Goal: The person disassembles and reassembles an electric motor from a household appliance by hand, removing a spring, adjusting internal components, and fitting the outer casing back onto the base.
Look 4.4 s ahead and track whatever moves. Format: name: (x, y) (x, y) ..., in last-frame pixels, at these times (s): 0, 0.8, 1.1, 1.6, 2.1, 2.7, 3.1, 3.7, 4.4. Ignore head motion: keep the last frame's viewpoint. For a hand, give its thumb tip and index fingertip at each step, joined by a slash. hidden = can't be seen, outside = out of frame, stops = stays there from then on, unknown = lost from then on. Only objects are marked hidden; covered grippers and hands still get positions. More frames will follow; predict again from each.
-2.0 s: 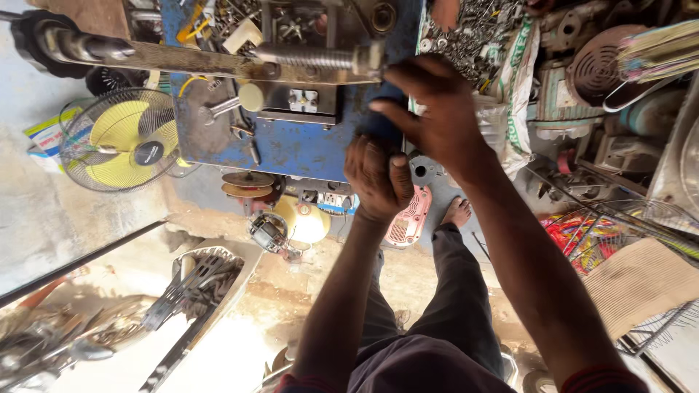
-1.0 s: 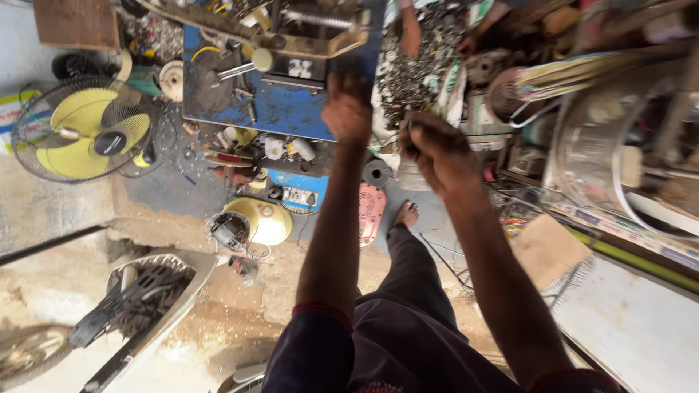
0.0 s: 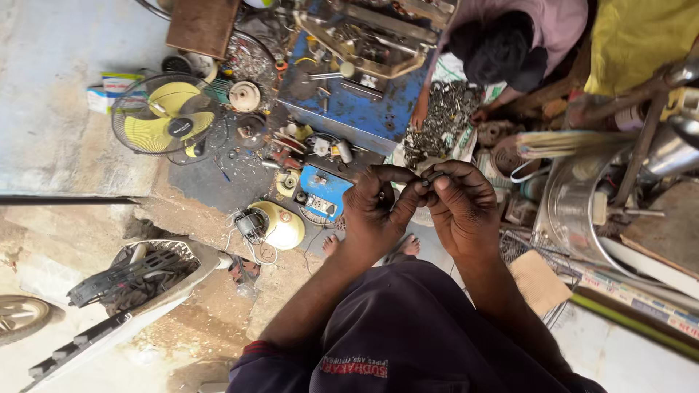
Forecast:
small black brush holder cap: (419, 183) (408, 195) (419, 194) (421, 195) (382, 238) (363, 238) (371, 236) hidden hidden
small metal brush holder with spring: (430, 177) (422, 192) (433, 188) (432, 192) (388, 237) (369, 238) (379, 241) hidden hidden
left hand: (421, 182)/(408, 178) (408, 197)/(398, 188) (421, 202)/(423, 178) (423, 209)/(430, 196) (385, 243)/(388, 235) (360, 236)/(362, 229) (367, 236)/(369, 230) (325, 357)/(321, 365) (339, 324)/(336, 329)
right hand: (445, 184)/(440, 172) (430, 202)/(437, 182) (445, 192)/(459, 169) (431, 203)/(439, 184) (390, 241)/(384, 234) (374, 238)/(368, 234) (387, 238)/(382, 233) (509, 183)/(504, 186) (512, 182)/(509, 184)

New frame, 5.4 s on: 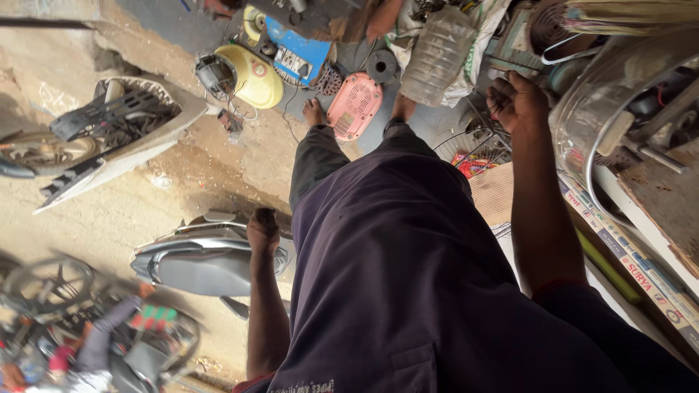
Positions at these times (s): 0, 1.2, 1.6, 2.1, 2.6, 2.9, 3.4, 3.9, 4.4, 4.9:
small black brush holder cap: hidden hidden hidden (313, 125) (260, 160) (243, 153) (254, 171) (260, 167) (266, 174) (271, 180)
small metal brush holder with spring: hidden hidden hidden hidden (275, 158) (252, 157) (278, 155) (324, 128) (431, 82) (408, 102)
left hand: (272, 209)/(271, 210) (281, 191)/(283, 186) (299, 165)/(300, 163) (310, 127)/(313, 122) (251, 169)/(263, 159) (228, 158)/(251, 153) (241, 175)/(256, 153) (249, 173)/(264, 162) (258, 170)/(267, 170) (263, 184)/(270, 179)
right hand: (512, 70)/(507, 74) outside (455, 11)/(451, 14) (406, 119)/(395, 86) (284, 170)/(270, 149) (260, 154)/(252, 145) (289, 154)/(281, 142) (334, 129)/(330, 127) (436, 74)/(438, 82) (504, 7)/(500, 21)

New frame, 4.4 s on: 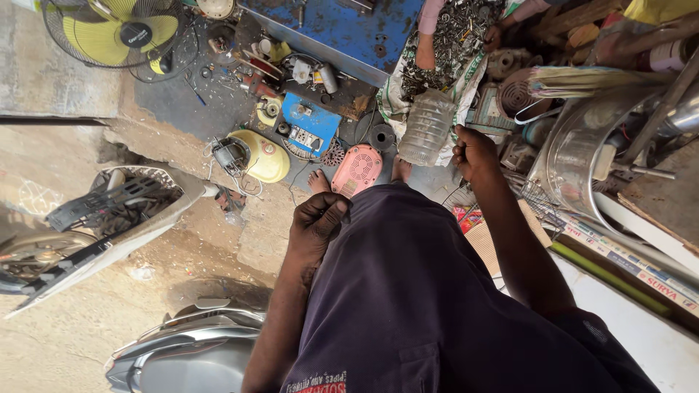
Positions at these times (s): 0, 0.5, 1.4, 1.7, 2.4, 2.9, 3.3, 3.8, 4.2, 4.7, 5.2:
small black brush holder cap: (354, 206) (348, 217) (311, 275) (262, 270) (148, 313) (48, 213) (59, 171) (74, 117) (159, 123) (235, 165) (210, 165)
small metal brush holder with spring: (454, 133) (437, 151) (408, 181) (310, 204) (193, 214) (95, 178) (41, 119) (88, 133) (177, 172) (228, 175) (209, 172)
left hand: (343, 205)/(348, 207) (342, 221)/(346, 217) (309, 278)/(311, 273) (256, 272)/(261, 270) (143, 316)/(145, 311) (46, 216)/(46, 214) outside (74, 117)/(78, 112) (157, 125)/(161, 123) (233, 164)/(238, 164) (208, 162)/(212, 164)
right hand: (458, 126)/(460, 132) (493, 79)/(493, 88) (406, 172)/(396, 165) (308, 195)/(303, 191) (190, 209)/(188, 205) (94, 172)/(92, 167) (47, 123)/(44, 117) (89, 136)/(94, 129) (172, 180)/(183, 176) (227, 178)/(232, 179) (207, 176)/(211, 178)

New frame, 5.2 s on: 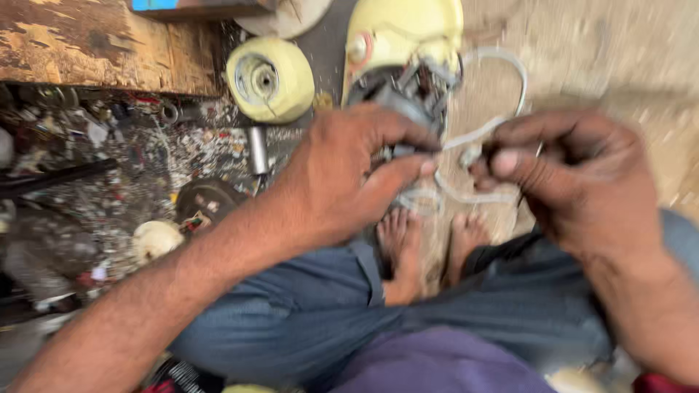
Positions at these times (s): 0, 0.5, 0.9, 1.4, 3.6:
grey metal electric motor: (410, 98) (410, 98) (410, 98) (407, 121) (481, 129)
pale yellow mixer base: (402, 44) (402, 44) (402, 44) (402, 44) (388, 83)
small black brush holder cap: (430, 154) (413, 269) hidden hidden hidden
small metal brush holder with spring: (473, 157) (429, 265) (386, 219) hidden hidden
left hand: (417, 161)/(421, 147) (406, 268)/(396, 255) (363, 227)/(359, 221) (316, 173)/(309, 163) (213, 120)/(212, 105)
right hand: (501, 157)/(504, 134) (451, 270)/(460, 259) (399, 226)/(393, 210) (407, 166)/(405, 154) (500, 109)/(504, 104)

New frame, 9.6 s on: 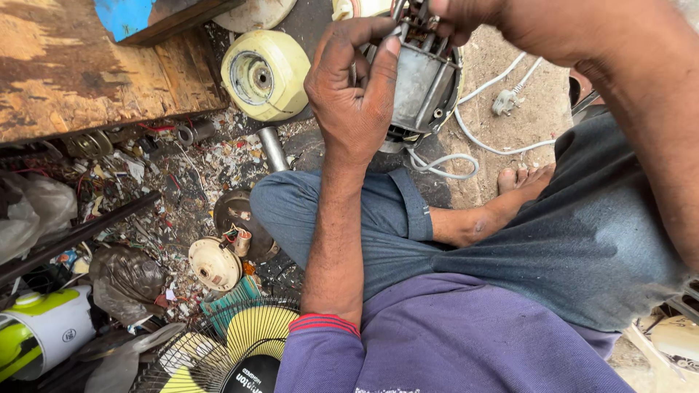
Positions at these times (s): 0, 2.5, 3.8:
grey metal electric motor: (417, 82) (405, 69) (404, 87)
small metal brush holder with spring: (426, 15) outside (409, 17)
left hand: (392, 45)/(385, 31) (378, 53)/(376, 40) (373, 56)/(367, 44)
right hand: (439, 6)/(443, 18) outside (434, 10)/(427, 19)

